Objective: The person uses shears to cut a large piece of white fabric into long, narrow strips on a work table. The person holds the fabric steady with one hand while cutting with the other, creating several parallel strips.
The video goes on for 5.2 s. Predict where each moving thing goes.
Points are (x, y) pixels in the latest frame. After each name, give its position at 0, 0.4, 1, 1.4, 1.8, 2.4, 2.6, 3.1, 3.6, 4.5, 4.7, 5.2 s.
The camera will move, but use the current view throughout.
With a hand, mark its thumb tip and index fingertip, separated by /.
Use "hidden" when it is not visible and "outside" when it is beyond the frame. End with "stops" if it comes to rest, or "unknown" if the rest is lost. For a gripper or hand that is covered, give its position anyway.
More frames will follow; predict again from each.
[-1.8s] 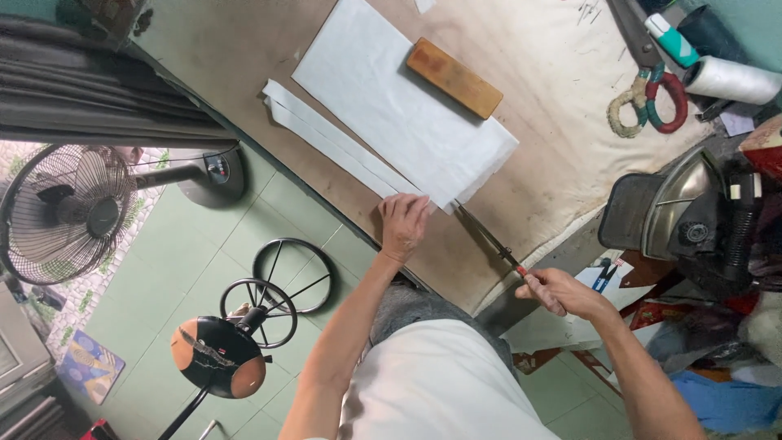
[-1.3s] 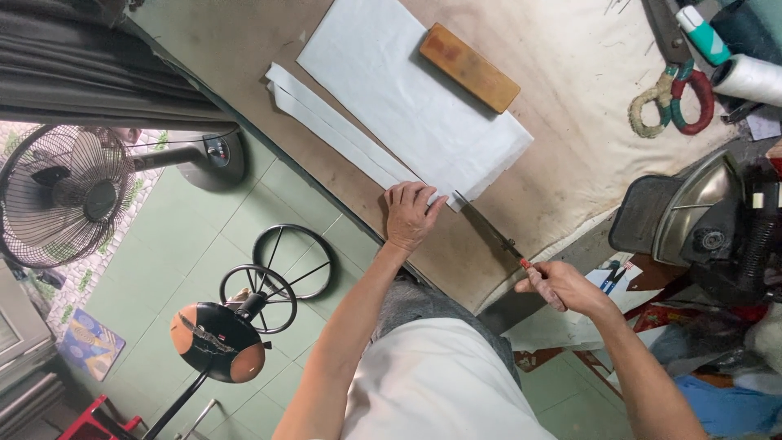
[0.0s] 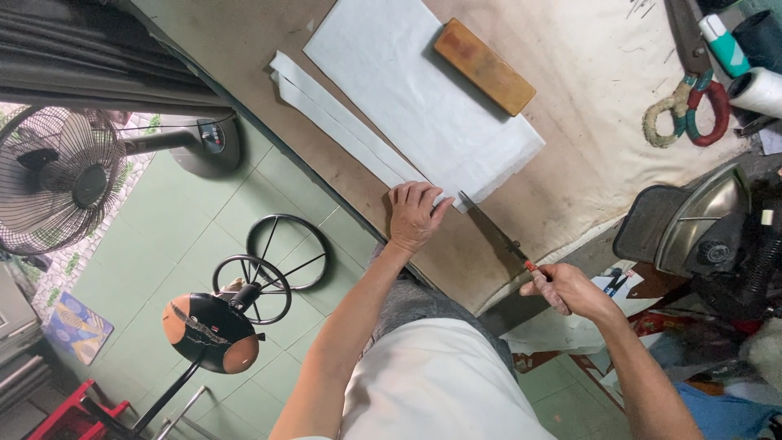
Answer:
large tailor's shears with pinkish cloth-wrapped handles: (517, 249) (509, 245) (501, 236) (499, 232) (491, 225) (482, 214) (480, 212) (477, 209) (473, 203) (461, 194) (453, 186) (448, 182)
left hand: (450, 201)/(439, 192) (450, 201)/(440, 192) (449, 200)/(438, 191) (449, 201)/(438, 192) (448, 200)/(437, 191) (448, 200)/(436, 192) (447, 199)/(436, 190) (448, 199)/(437, 190) (446, 198)/(436, 188) (392, 138)/(382, 126) stops
right hand: (527, 277)/(532, 298) (520, 273)/(521, 288) (517, 263)/(512, 277) (515, 261)/(514, 275) (507, 252)/(504, 265) (495, 244)/(494, 256) (492, 242)/(492, 254) (486, 238)/(487, 250) (485, 230)/(485, 242) (470, 225)/(471, 235) (463, 215)/(465, 228) (456, 210)/(458, 224)

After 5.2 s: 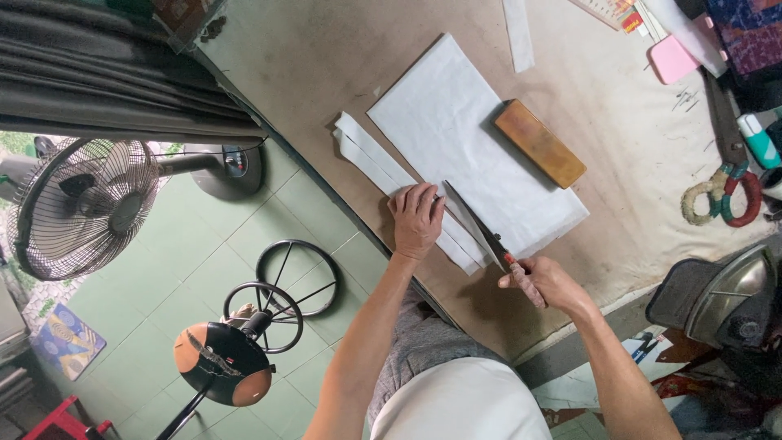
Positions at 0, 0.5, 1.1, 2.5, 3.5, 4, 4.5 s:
large tailor's shears with pinkish cloth-wrapped handles: (496, 243) (486, 231) (474, 221) (457, 199) (446, 184) (437, 176) (436, 176)
left hand: (443, 198)/(436, 188) (443, 197)/(436, 186) (442, 196)/(434, 186) (395, 142)/(390, 132) stops
right hand: (505, 272)/(503, 284) (492, 267)/(501, 275) (484, 249)/(488, 267) (460, 237)/(472, 244) (445, 220)/(458, 225) (435, 212)/(447, 219) (435, 210)/(448, 217)

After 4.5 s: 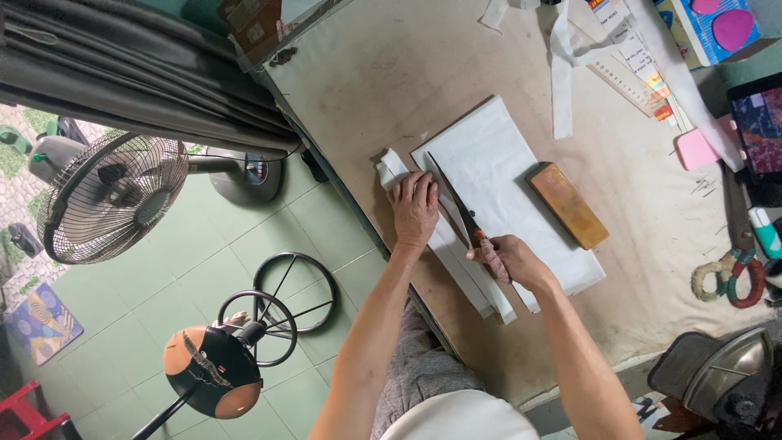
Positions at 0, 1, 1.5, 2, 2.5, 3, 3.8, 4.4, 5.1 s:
large tailor's shears with pinkish cloth-wrapped handles: (469, 220) (464, 212) (472, 229) (587, 392) (583, 369) (579, 359) (577, 357) (583, 358) (571, 343)
left hand: (435, 183)/(431, 174) (436, 183)/(431, 174) (435, 184)/(432, 176) (501, 252)/(500, 244) (526, 335)/(532, 312) stops
right hand: (465, 253)/(474, 260) (469, 243)/(467, 247) (483, 267)/(479, 272) (599, 423)/(585, 439) (595, 397)/(591, 420) (589, 389)/(586, 407) (586, 387)/(584, 404) (587, 387)/(584, 405) (583, 376)/(578, 390)

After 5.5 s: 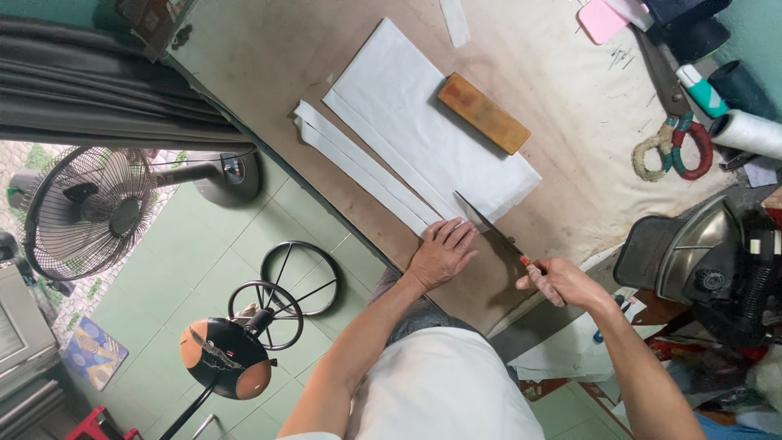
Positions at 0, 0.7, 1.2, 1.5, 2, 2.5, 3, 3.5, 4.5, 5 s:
large tailor's shears with pinkish cloth-wrapped handles: (511, 244) (509, 243) (497, 232) (496, 230) (485, 220) (483, 218) (474, 209) (464, 199) (448, 183) (437, 173)
left hand: (476, 254)/(478, 229) (476, 252)/(477, 229) (476, 252)/(477, 229) (475, 251)/(477, 228) (476, 250)/(475, 228) (452, 228)/(452, 215) (408, 159)/(401, 152) stops
right hand: (525, 271)/(530, 287) (522, 266)/(521, 282) (512, 260)/(510, 273) (509, 258)/(509, 272) (498, 248)/(502, 264) (494, 248)/(503, 264) (483, 244)/(490, 257) (475, 233)/(479, 244) (458, 214)/(462, 229) (443, 208)/(456, 218)

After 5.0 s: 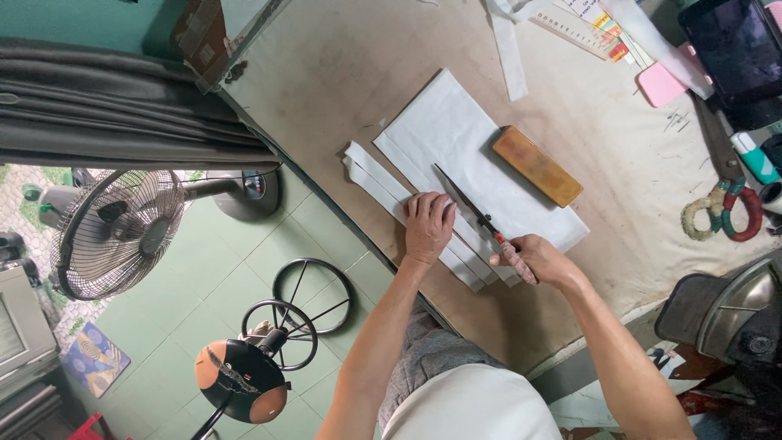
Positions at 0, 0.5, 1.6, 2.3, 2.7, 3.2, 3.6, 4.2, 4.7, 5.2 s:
large tailor's shears with pinkish cloth-wrapped handles: (486, 222) (483, 217) (459, 194) (456, 190) (450, 185) (444, 180) (446, 180) (566, 251) (630, 272) (643, 300)
left hand: (454, 204)/(448, 198) (423, 165)/(419, 152) (402, 148)/(396, 134) (400, 148)/(396, 134) (400, 148)/(395, 134) (400, 149)/(395, 136) (399, 150)/(394, 136) (403, 152)/(399, 138) (396, 146)/(391, 132) (398, 137)/(387, 127)
right hand: (493, 260)/(503, 268) (492, 249)/(497, 262) (470, 229)/(477, 240) (463, 224)/(467, 232) (458, 213)/(458, 225) (454, 202)/(451, 218) (453, 205)/(453, 217) (558, 281)/(564, 279) (605, 300)/(615, 305) (525, 278)/(529, 290)

